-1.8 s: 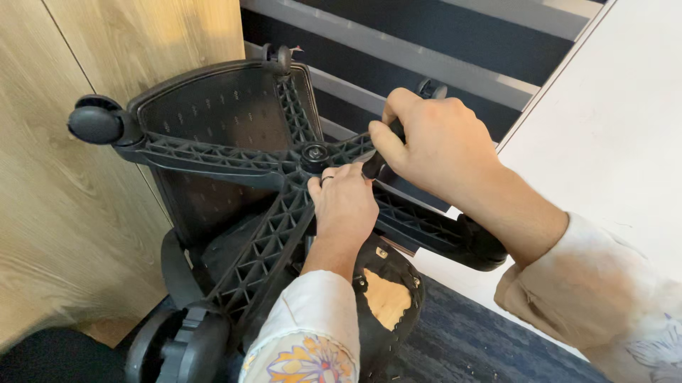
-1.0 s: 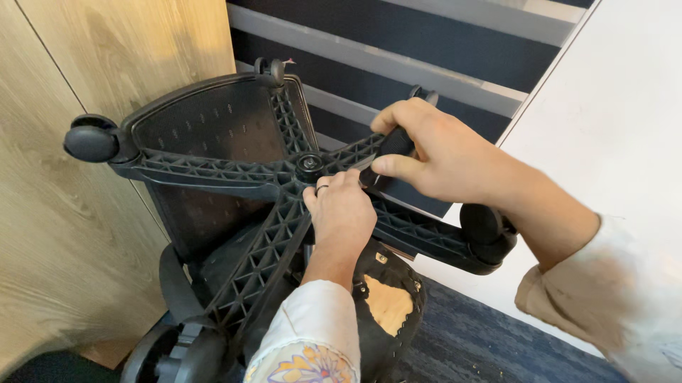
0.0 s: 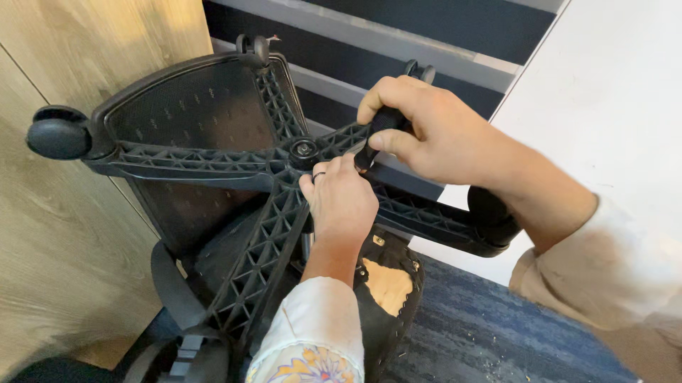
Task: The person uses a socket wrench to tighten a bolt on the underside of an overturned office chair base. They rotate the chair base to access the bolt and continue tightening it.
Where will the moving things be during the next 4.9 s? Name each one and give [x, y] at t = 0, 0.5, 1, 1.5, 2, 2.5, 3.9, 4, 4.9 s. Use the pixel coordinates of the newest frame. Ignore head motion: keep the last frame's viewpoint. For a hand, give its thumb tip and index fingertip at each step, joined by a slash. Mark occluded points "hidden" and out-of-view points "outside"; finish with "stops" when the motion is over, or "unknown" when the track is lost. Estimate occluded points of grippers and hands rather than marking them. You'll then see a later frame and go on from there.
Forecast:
black-handled socket wrench: [377, 133] [372, 133] [382, 131] [378, 134] [365, 133] [355, 127] [358, 116] [357, 117] [382, 125]
left hand: [357, 177]/[355, 160] [356, 180]/[355, 167] [352, 178]/[353, 162] [352, 180]/[351, 165] [351, 178]/[341, 159] [345, 179]/[347, 169] [354, 183]/[340, 147] [355, 183]/[333, 139] [362, 176]/[357, 173]
right hand: [375, 144]/[366, 118] [369, 138]/[371, 107] [359, 130]/[382, 98] [368, 141]/[373, 112] [350, 141]/[359, 106] [338, 138]/[348, 99] [342, 129]/[354, 86] [335, 124]/[357, 89] [377, 130]/[377, 104]

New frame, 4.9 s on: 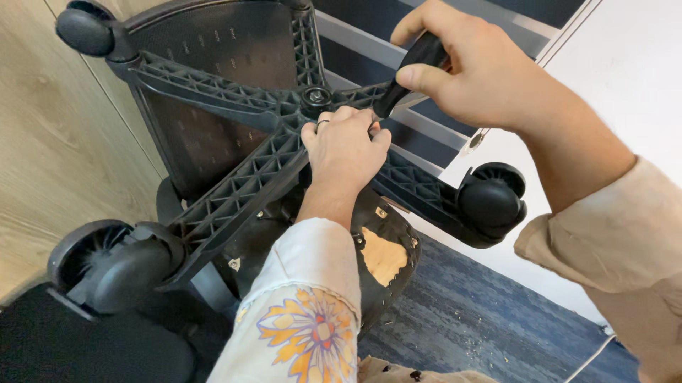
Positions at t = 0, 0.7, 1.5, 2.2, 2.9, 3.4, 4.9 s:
black-handled socket wrench: [410, 72] [402, 88] [396, 81] [408, 74] [402, 82] [406, 75] [403, 80]
right hand: [405, 76]/[408, 46] [403, 101]/[397, 73] [398, 77]/[398, 66] [399, 89]/[395, 53] [401, 90]/[405, 64] [417, 86]/[394, 65] [397, 90]/[396, 64]

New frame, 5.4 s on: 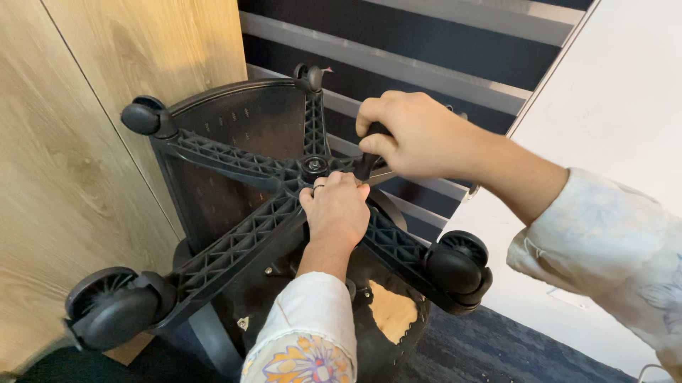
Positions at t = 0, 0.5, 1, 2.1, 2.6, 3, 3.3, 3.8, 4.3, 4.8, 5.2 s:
black-handled socket wrench: [371, 149] [371, 153] [377, 142] [368, 153] [375, 143] [383, 154] [377, 149] [380, 146] [386, 148] [384, 143] [407, 131]
left hand: [364, 187]/[355, 185] [364, 189]/[358, 185] [364, 190]/[357, 182] [360, 188]/[353, 185] [360, 188]/[353, 185] [362, 189]/[358, 183] [362, 185]/[356, 182] [363, 186]/[355, 183] [364, 188]/[356, 184] [387, 208]/[346, 152] [380, 204]/[362, 194]
right hand: [365, 149]/[366, 136] [365, 143]/[372, 136] [372, 151]/[366, 128] [361, 138]/[373, 131] [369, 153]/[369, 128] [376, 141]/[397, 130] [375, 152]/[380, 134] [376, 162]/[367, 138] [383, 156]/[385, 132] [376, 127]/[392, 119] [402, 114]/[408, 114]

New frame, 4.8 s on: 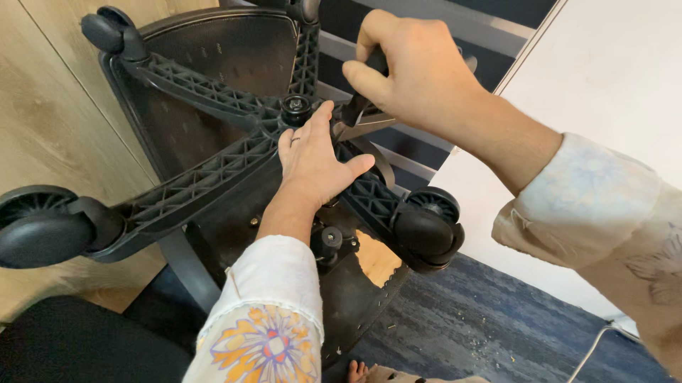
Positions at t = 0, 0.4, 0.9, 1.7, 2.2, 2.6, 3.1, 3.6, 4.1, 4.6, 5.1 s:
black-handled socket wrench: [365, 85] [390, 67] [374, 95] [378, 94] [383, 97] [381, 100] [376, 101] [381, 98] [377, 92] [371, 87] [370, 87]
black five-legged chair base with casters: [296, 110] [292, 107] [287, 113] [289, 115] [289, 115] [288, 118] [286, 121] [286, 119] [282, 111] stops
left hand: [370, 164]/[326, 101] [364, 160]/[345, 149] [353, 147]/[343, 143] [350, 146]/[341, 141] [352, 147]/[342, 144] [352, 149]/[343, 144] [351, 146]/[339, 140] [353, 145]/[339, 142] [379, 131]/[351, 101] [383, 115]/[357, 94] [365, 120]/[358, 108]
right hand: [356, 64]/[375, 55] [385, 46]/[392, 46] [377, 105]/[373, 75] [361, 104]/[377, 76] [378, 112]/[375, 82] [385, 115]/[372, 93] [377, 103]/[391, 83] [386, 109]/[382, 86] [364, 91]/[382, 62] [380, 103]/[364, 77] [361, 94]/[372, 69]

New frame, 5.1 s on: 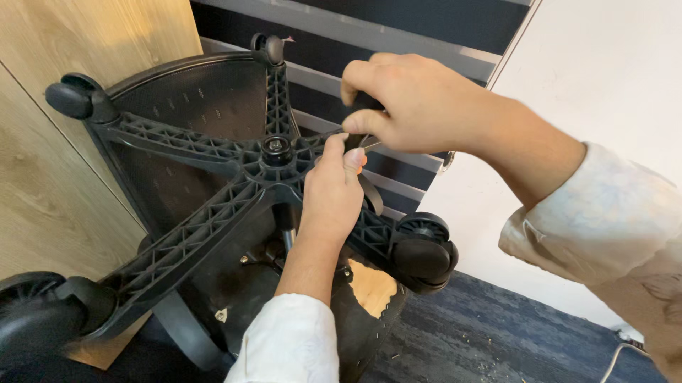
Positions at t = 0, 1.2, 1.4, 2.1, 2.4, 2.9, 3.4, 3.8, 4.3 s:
black-handled socket wrench: [359, 122] [371, 124] stops
left hand: [357, 151]/[349, 139] [347, 151]/[349, 153] [351, 153]/[350, 156] [352, 154]/[348, 153] [358, 157]/[346, 154] [351, 154]/[351, 155] stops
right hand: [351, 129]/[360, 105] [363, 121]/[379, 102] [380, 138]/[365, 107] [368, 127]/[372, 110] [379, 140]/[358, 104] [367, 124]/[377, 106] [384, 137]/[364, 114] [373, 132]/[368, 109] [379, 136]/[360, 114]

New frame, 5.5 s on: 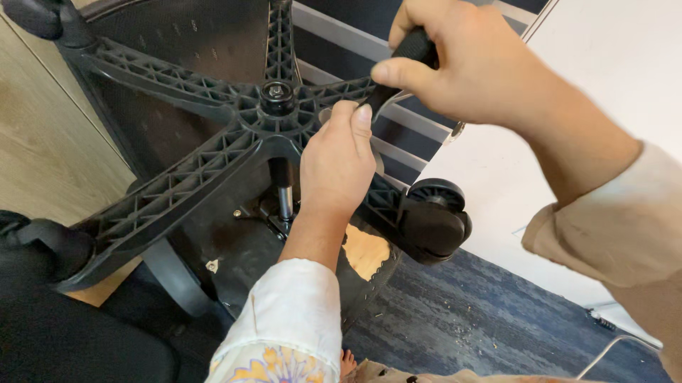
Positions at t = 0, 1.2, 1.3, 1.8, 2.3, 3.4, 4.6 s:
black-handled socket wrench: [399, 72] [400, 78] [399, 77] [392, 91] [388, 89] [384, 120] [382, 116]
left hand: [364, 110]/[358, 113] [380, 152]/[347, 116] [384, 139]/[364, 133] [375, 130]/[359, 137] [374, 134]/[358, 132] [372, 137]/[358, 127] [363, 136]/[346, 122]
right hand: [379, 80]/[398, 46] [389, 82]/[403, 48] [396, 97]/[397, 55] [379, 91]/[397, 59] [368, 89]/[398, 60] [393, 133]/[389, 106] [384, 135]/[375, 95]

